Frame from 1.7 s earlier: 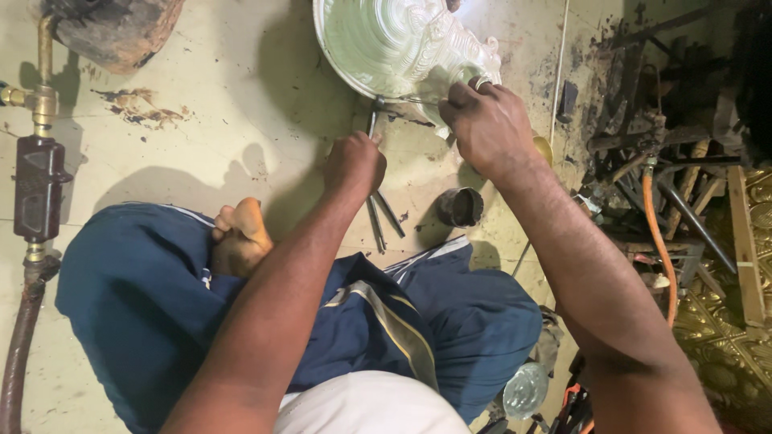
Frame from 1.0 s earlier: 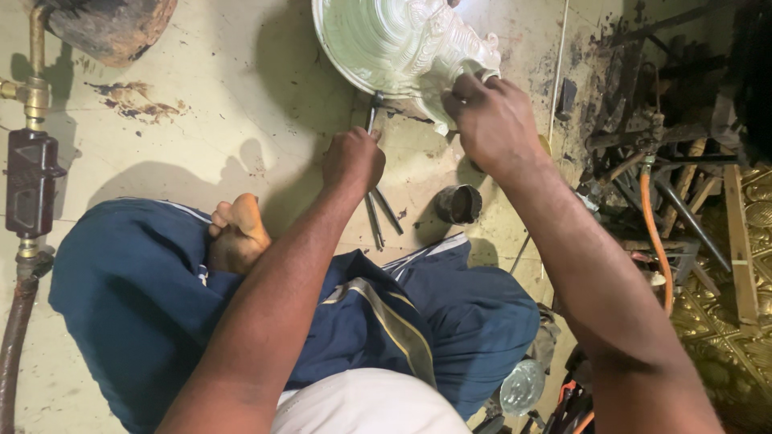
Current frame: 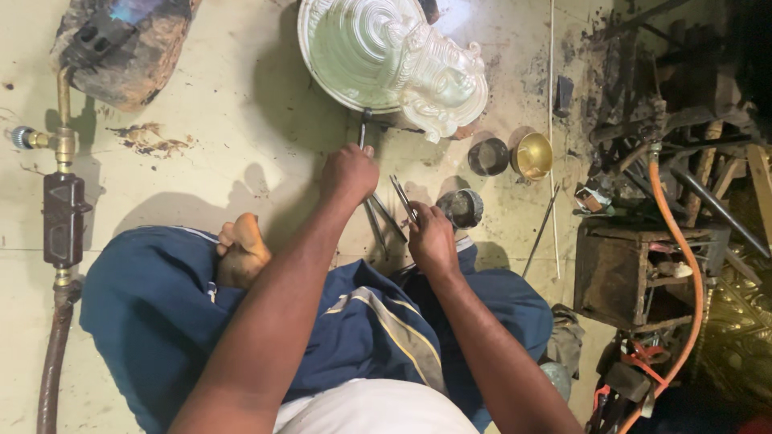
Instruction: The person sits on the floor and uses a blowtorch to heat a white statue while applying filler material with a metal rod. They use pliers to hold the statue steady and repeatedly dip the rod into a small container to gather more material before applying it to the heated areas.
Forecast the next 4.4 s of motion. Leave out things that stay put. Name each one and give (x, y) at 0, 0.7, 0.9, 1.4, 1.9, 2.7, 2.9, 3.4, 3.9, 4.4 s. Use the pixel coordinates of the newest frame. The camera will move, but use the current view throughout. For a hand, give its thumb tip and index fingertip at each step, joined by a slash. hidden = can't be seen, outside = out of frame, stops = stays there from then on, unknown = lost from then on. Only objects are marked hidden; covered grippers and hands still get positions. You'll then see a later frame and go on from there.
brass blowtorch with dark handle: (65, 153) (65, 153) (65, 153) (65, 153) (64, 141) (360, 226) (354, 209) (350, 217) stops
black round-jawed pincer pliers: (362, 141) (355, 150) (324, 173) (313, 168) (305, 173) stops
metal tweezers: (404, 201) (412, 207) (527, 239) (536, 266) stops
left hand: (376, 136)/(361, 151) (368, 151)/(350, 160) (339, 182)/(306, 166) (332, 189)/(306, 162) (103, 186)/(67, 184) (337, 251)/(337, 251) (342, 241)/(343, 229) (335, 253)/(334, 239) (336, 261)/(331, 250) (334, 262)/(330, 247)
right hand: (410, 221)/(410, 201) (427, 237)/(428, 212) (521, 248)/(524, 236) (515, 271)/(525, 263) (542, 287)/(539, 287) (319, 244)/(338, 203) (322, 206)/(330, 188) (328, 199)/(332, 183) (325, 209)/(328, 191) (327, 211)/(333, 195)

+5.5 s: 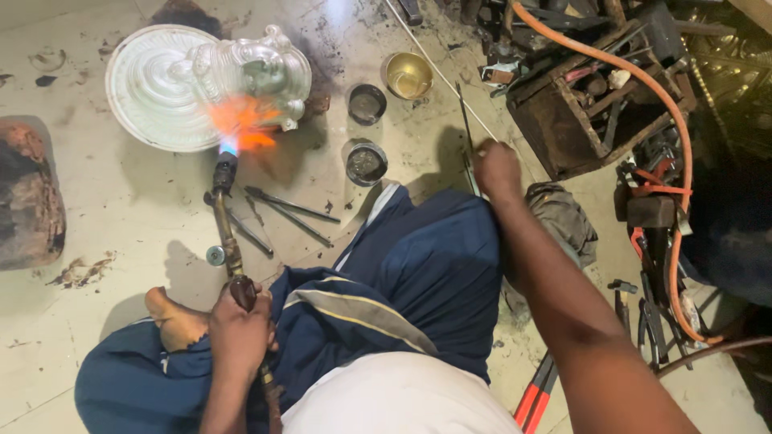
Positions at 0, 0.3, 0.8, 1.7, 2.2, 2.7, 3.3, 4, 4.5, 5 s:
brass blowtorch with dark handle: (233, 257) (233, 250) (229, 243) (248, 236) stops
thin dark metal rod: (466, 123) (466, 130) (475, 114) (136, 224) (228, 181) (297, 150) (296, 153) (297, 149) (299, 143) (297, 137)
left hand: (265, 292)/(263, 294) (268, 289)/(264, 290) (262, 279)/(261, 283) (274, 279)/(265, 277) (270, 277)/(263, 275) (270, 277)/(265, 280) (269, 279)/(265, 282) (272, 279)/(265, 280) stops
right hand: (472, 150)/(471, 148) (471, 174)/(474, 170) (495, 160)/(498, 152) (223, 264)/(214, 233) (315, 217)/(298, 199) (361, 197)/(339, 177) (359, 198)/(338, 180) (357, 191)/(335, 173) (356, 179)/(339, 162) (358, 173)/(343, 149)

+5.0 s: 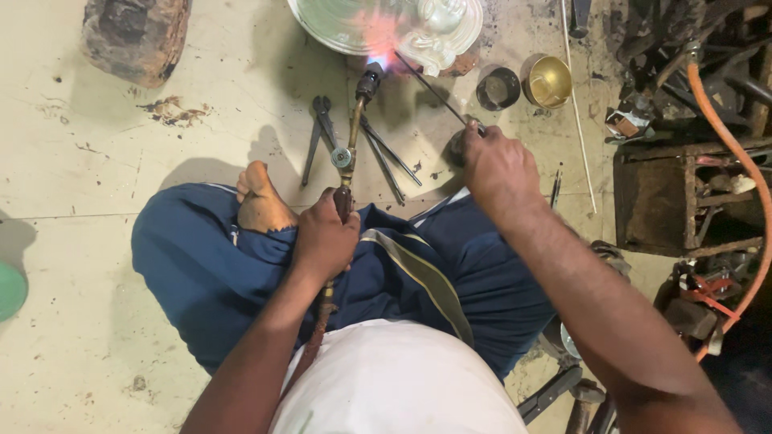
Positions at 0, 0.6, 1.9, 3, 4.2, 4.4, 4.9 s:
right hand: (479, 153)/(474, 123) (477, 126)/(483, 126) (471, 141)/(473, 126) (463, 142)/(468, 118) stops

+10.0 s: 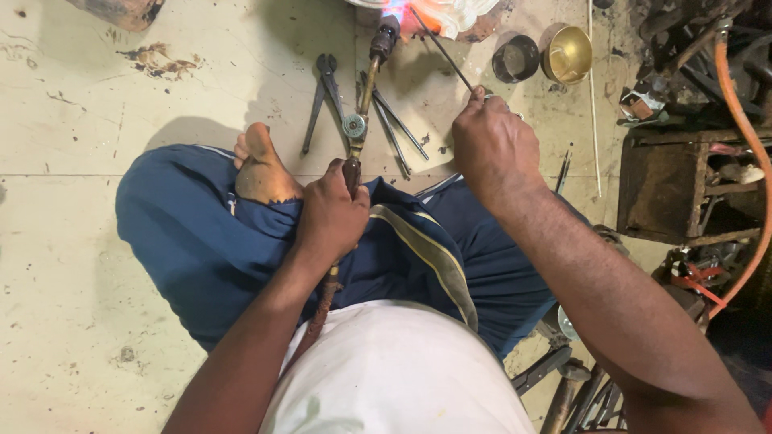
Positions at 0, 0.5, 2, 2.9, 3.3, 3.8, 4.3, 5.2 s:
thin dark metal rod: (443, 51) (443, 49) (447, 50) (444, 48) (442, 45) (444, 47) (442, 53) (427, 67)
right hand: (475, 116)/(482, 92) (473, 111)/(483, 93) (484, 123)/(487, 87) (481, 127)/(482, 89) (481, 128)/(482, 85) (482, 127)/(483, 87) (480, 136)/(480, 91) (456, 150)/(447, 118)

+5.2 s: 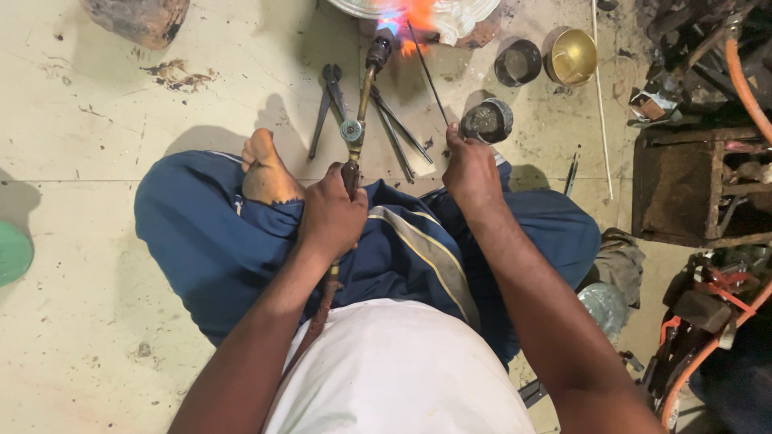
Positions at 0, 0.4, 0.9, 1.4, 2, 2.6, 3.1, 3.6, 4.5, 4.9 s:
thin dark metal rod: (428, 74) (428, 75) (428, 74) (429, 74) (430, 73) (432, 67) (437, 65) (437, 61) stops
right hand: (458, 153)/(449, 123) (458, 152)/(448, 123) (458, 154)/(448, 123) (457, 154)/(448, 122) (460, 155)/(452, 119) (462, 153)/(456, 115) (464, 125)/(463, 128) (467, 118)/(463, 124) (472, 125)/(463, 114) (482, 120)/(471, 109)

